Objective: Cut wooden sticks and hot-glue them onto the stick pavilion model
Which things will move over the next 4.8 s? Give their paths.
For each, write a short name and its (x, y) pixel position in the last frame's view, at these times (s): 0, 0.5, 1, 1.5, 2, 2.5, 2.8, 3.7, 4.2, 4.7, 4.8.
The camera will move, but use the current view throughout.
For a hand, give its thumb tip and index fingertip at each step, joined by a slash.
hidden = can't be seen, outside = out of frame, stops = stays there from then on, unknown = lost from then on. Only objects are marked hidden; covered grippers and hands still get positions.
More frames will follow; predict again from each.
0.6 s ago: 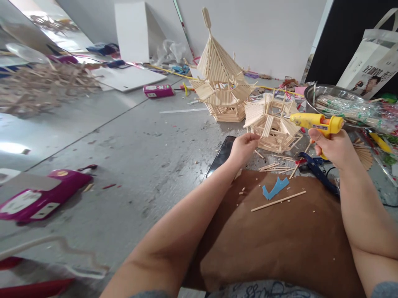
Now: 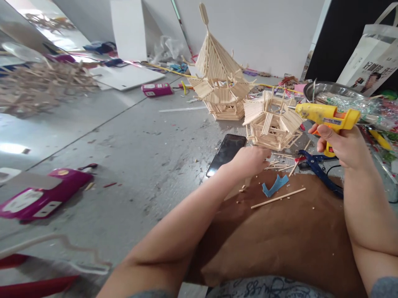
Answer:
yellow hot glue gun: (329, 118) (326, 121) (333, 119) (324, 122) (322, 122) (322, 123) (322, 123) (304, 128) (296, 131) stops
short wooden stick: hidden (271, 165) (274, 131) (274, 129) (274, 130) (274, 130) (274, 130) (266, 128) (261, 123) stops
left hand: (266, 162)/(268, 161) (264, 168)/(263, 170) (272, 141)/(270, 149) (271, 141)/(271, 145) (271, 141)/(271, 146) (271, 142)/(272, 146) (271, 142)/(272, 146) (266, 136)/(267, 141) (261, 132)/(260, 138) stops

